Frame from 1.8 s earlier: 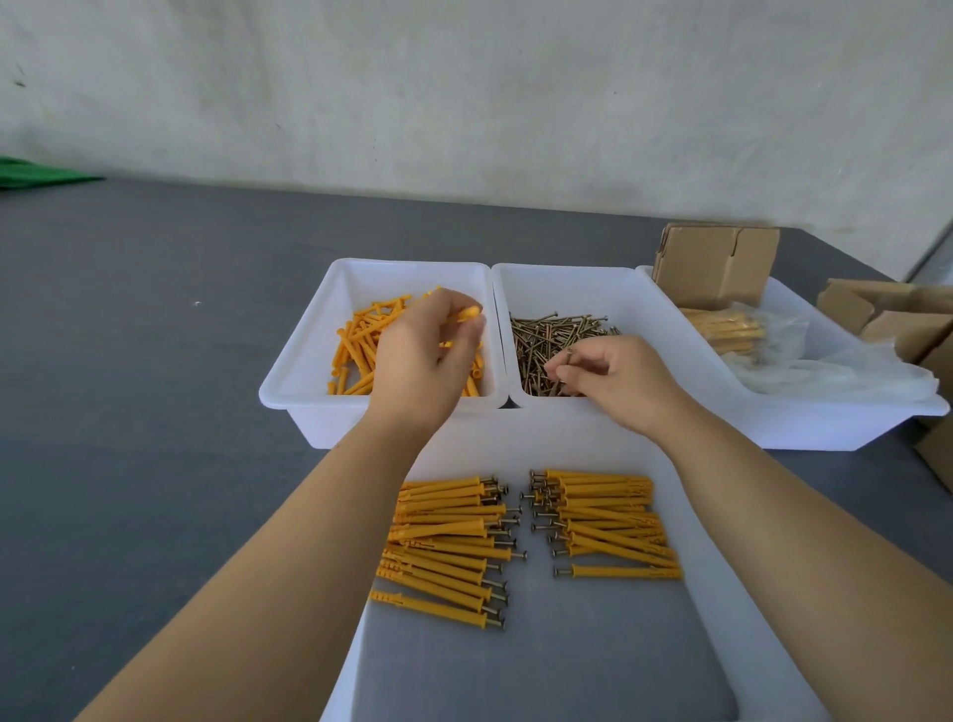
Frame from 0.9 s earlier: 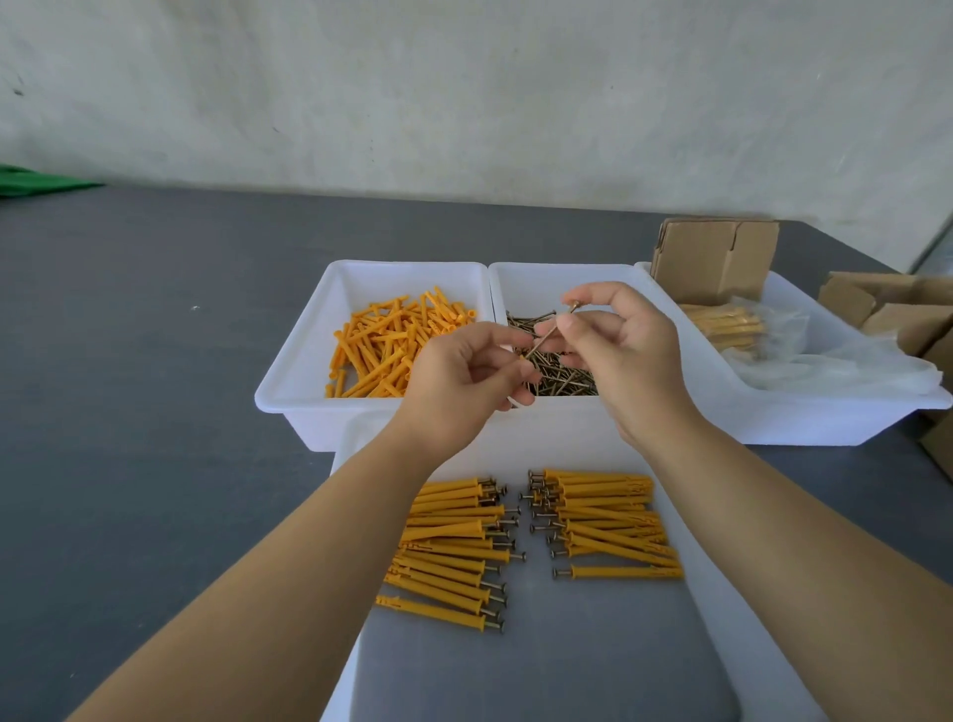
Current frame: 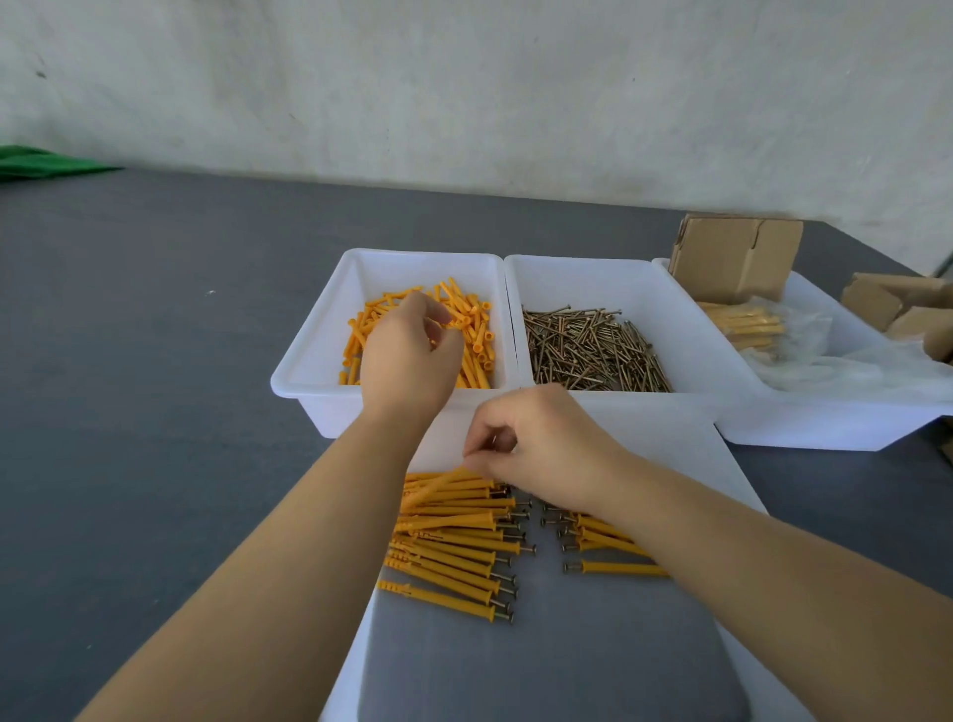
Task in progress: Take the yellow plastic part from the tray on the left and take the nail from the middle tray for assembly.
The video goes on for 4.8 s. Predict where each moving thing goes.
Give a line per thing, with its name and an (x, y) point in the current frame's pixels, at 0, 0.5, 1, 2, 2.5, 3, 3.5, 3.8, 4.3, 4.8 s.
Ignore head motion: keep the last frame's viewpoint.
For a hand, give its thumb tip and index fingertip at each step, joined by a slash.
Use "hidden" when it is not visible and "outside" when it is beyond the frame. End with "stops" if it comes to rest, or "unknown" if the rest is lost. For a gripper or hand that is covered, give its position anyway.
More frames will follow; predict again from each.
yellow plastic wall plug: hidden hidden hidden (469, 344) (485, 328) (506, 360) (500, 361) (511, 361) (503, 365) (452, 465)
metal nail: hidden hidden hidden hidden (603, 297) (552, 345) (552, 341) (549, 347) hidden hidden
left hand: (443, 328)/(447, 316) (453, 366)/(441, 401) (465, 366)/(446, 397) (514, 324)/(490, 322) (500, 327)/(493, 316) (535, 350)/(536, 338) (530, 344)/(531, 339) (537, 349)/(539, 346) (471, 339)/(490, 350) (434, 336)/(446, 338)
right hand: (466, 459)/(467, 457) (575, 340)/(569, 342) (572, 382)/(581, 410) (576, 381)/(575, 356) (609, 302)/(590, 287) (559, 343)/(541, 333) (570, 335)/(554, 330) (563, 341)/(546, 334) (532, 359)/(509, 346) (507, 442)/(491, 444)

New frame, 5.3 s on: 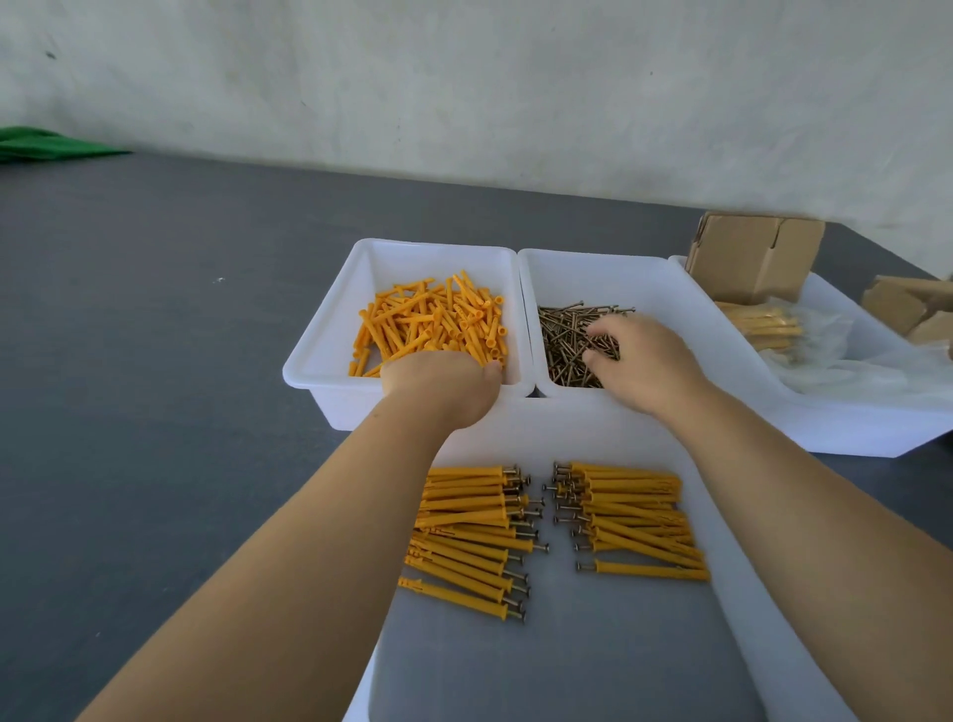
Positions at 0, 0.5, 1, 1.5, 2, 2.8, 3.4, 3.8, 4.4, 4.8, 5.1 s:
yellow plastic wall plug: hidden hidden (517, 368) (477, 323) (486, 333) (522, 340) (525, 336) (499, 381) (449, 477) (459, 475) (459, 475)
metal nail: hidden hidden hidden hidden (589, 366) (570, 334) (547, 326) hidden hidden hidden hidden
left hand: (488, 354)/(460, 389) (497, 353)/(463, 398) (517, 362)/(487, 386) (474, 329)/(481, 304) (500, 314)/(484, 347) (521, 338)/(519, 348) (511, 335)/(528, 326) (468, 310)/(480, 303) (453, 344)/(460, 334) (480, 356)/(451, 402) (478, 358)/(448, 400)
right hand: (585, 349)/(586, 330) (584, 380)/(610, 395) (558, 382)/(583, 398) (565, 376)/(554, 384) (592, 370)/(589, 357) (589, 323)/(578, 322) (542, 327)/(523, 304) (523, 365)/(514, 363) (472, 462)/(480, 439) (580, 365)/(593, 373) (577, 377)/(583, 401)

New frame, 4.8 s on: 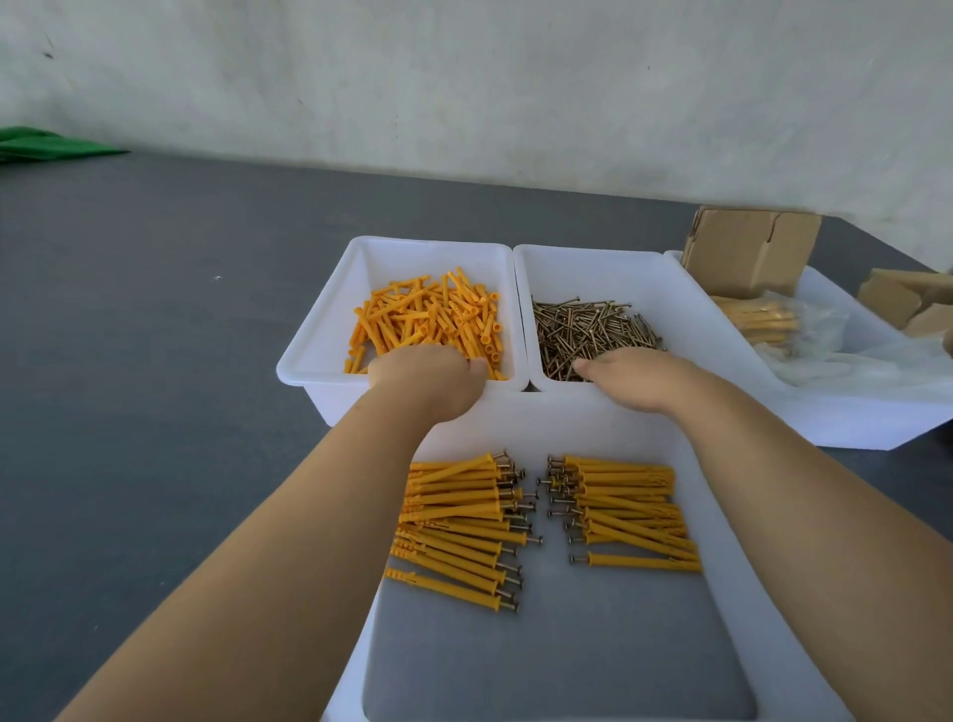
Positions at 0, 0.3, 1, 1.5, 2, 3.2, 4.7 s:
yellow plastic wall plug: hidden hidden (478, 330) (496, 335) (524, 355) (449, 469) hidden
metal nail: hidden hidden (598, 333) (562, 334) (558, 350) hidden hidden
left hand: (474, 351)/(445, 397) (472, 353)/(443, 395) (476, 316)/(480, 304) (521, 328)/(519, 325) (536, 355)/(539, 351) (453, 337)/(456, 329) (517, 320)/(504, 303)
right hand: (574, 360)/(588, 367) (572, 371)/(578, 396) (600, 331)/(585, 350) (568, 333)/(549, 322) (556, 334)/(530, 293) (472, 438)/(463, 418) (581, 359)/(585, 362)

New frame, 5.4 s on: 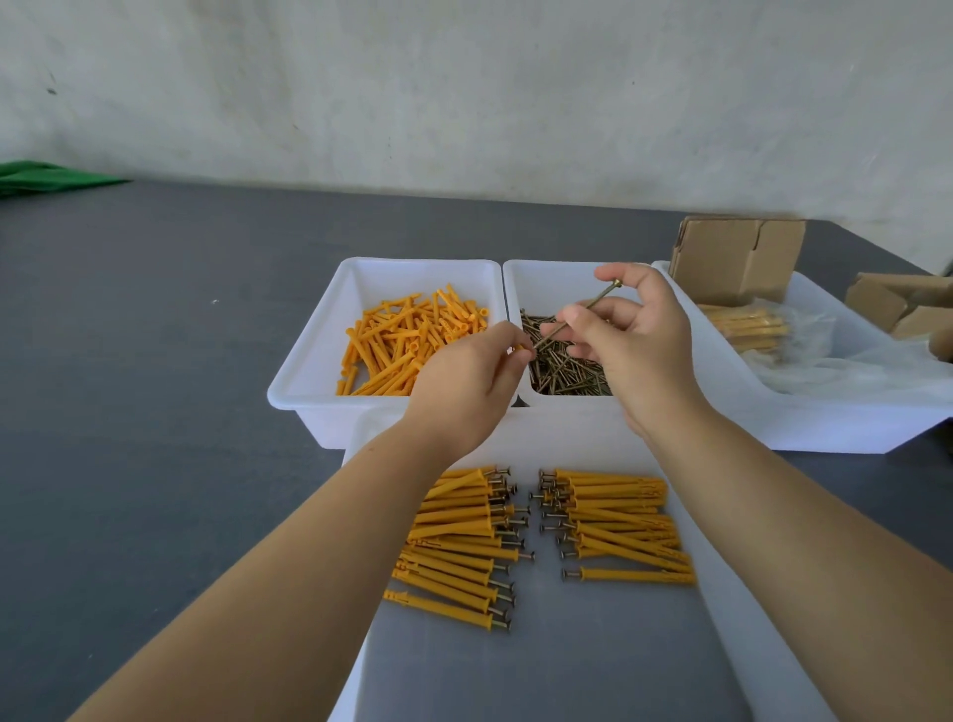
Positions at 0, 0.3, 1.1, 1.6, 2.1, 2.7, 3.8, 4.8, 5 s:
yellow plastic wall plug: (514, 353) (508, 352) (456, 435) (429, 487) (430, 494) hidden hidden hidden hidden
metal nail: (575, 316) (536, 337) hidden hidden hidden hidden hidden hidden hidden
yellow plastic wall plug: hidden hidden hidden hidden hidden hidden (491, 345) (498, 324) (503, 358)
metal nail: hidden hidden hidden hidden hidden hidden (567, 342) (514, 332) (527, 346)
left hand: (521, 349)/(527, 350) (518, 346)/(525, 351) (456, 307)/(461, 333) (438, 340)/(441, 351) (442, 360)/(445, 358) (462, 371)/(438, 413) (497, 341)/(517, 323) (492, 318)/(506, 337) (512, 348)/(513, 354)
right hand: (573, 310)/(596, 275) (546, 320)/(537, 310) (476, 415)/(474, 415) (449, 467)/(449, 468) (468, 475)/(454, 485) (559, 387)/(566, 406) (564, 339)/(555, 287) (547, 336)/(515, 319) (543, 343)/(523, 332)

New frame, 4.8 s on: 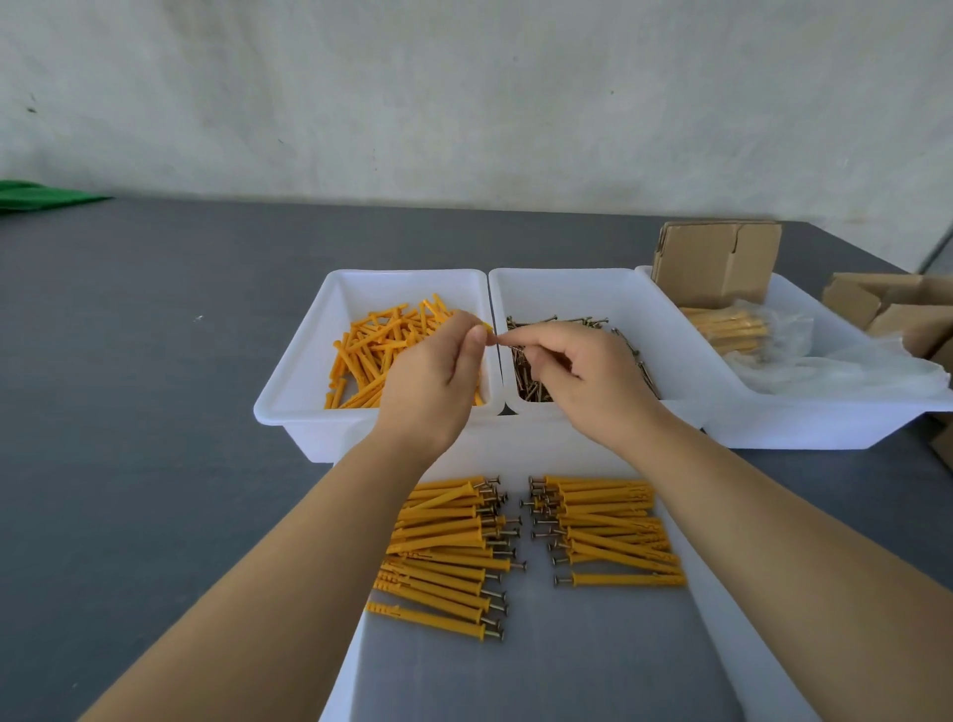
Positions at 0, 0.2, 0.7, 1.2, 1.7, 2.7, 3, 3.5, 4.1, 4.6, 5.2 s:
yellow plastic wall plug: (484, 333) (490, 366) (489, 370) (481, 373) (486, 370) (448, 415) (426, 481) (435, 489) hidden hidden hidden
metal nail: (499, 341) (512, 355) (514, 358) (516, 366) (515, 362) (496, 407) hidden hidden hidden hidden hidden
yellow plastic wall plug: hidden hidden hidden hidden hidden hidden hidden hidden (446, 353) (441, 346) (490, 375)
metal nail: hidden hidden hidden hidden hidden hidden hidden hidden (553, 387) (549, 343) (546, 339)
left hand: (477, 328)/(491, 346) (498, 357)/(499, 363) (502, 363)/(503, 371) (495, 365)/(501, 382) (494, 364)/(504, 375) (421, 332)/(421, 361) (434, 350)/(440, 358) (449, 378)/(426, 422) (445, 361)/(460, 338) (461, 332)/(457, 297) (505, 373)/(511, 363)
right hand: (532, 344)/(499, 328) (528, 351)/(508, 341) (532, 357)/(510, 348) (528, 367)/(509, 364) (533, 359)/(514, 359) (481, 407)/(466, 400) (450, 463)/(442, 447) (542, 388)/(556, 392) (555, 386)/(541, 379) (550, 348)/(528, 328) (551, 324)/(530, 324)

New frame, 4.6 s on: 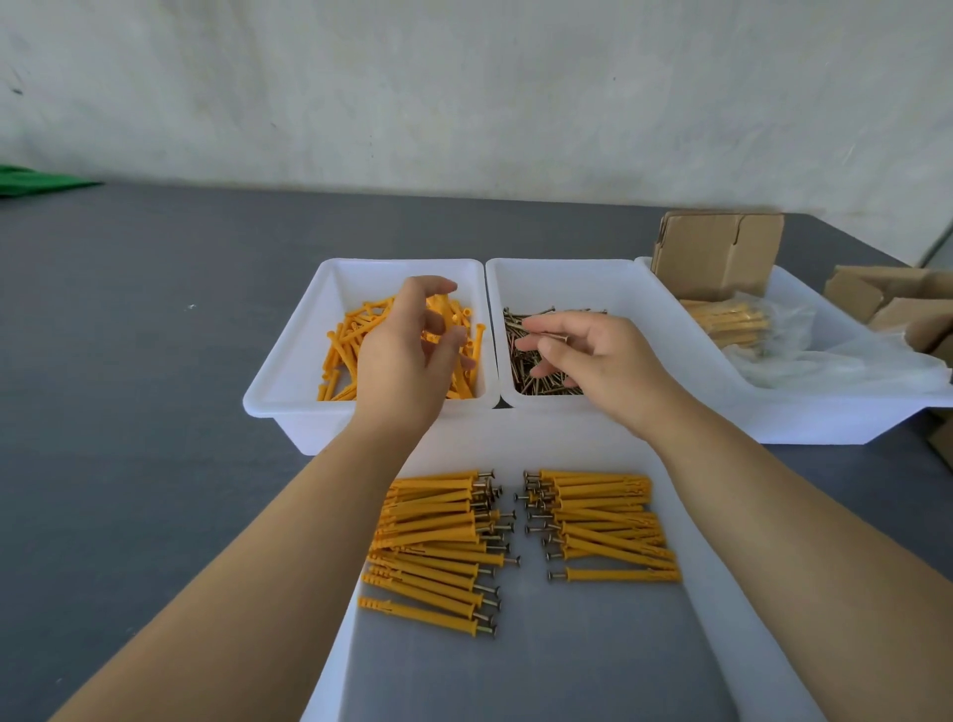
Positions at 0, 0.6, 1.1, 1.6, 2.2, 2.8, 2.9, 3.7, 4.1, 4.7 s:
yellow plastic wall plug: (435, 338) (484, 368) (480, 366) (421, 470) hidden hidden hidden hidden hidden hidden
yellow plastic wall plug: hidden hidden hidden hidden hidden hidden (446, 369) (502, 358) (486, 357) (494, 387)
metal nail: hidden hidden hidden hidden hidden hidden (536, 382) (558, 323) (535, 331) (509, 384)
left hand: (455, 323)/(451, 287) (500, 366)/(507, 355) (468, 350)/(483, 331) (415, 331)/(422, 335) (452, 368)/(424, 411) (462, 372)/(448, 405) (441, 362)/(454, 358) (508, 353)/(514, 345) (491, 357)/(495, 347) (525, 411)/(510, 346)
right hand: (546, 341)/(524, 320) (547, 316)/(525, 316) (486, 365)/(471, 353) (447, 450)/(456, 450) (539, 365)/(545, 358) (532, 383)/(534, 403) (525, 385)/(536, 399) (585, 300)/(591, 289) (569, 305)/(575, 297) (511, 396)/(510, 381)

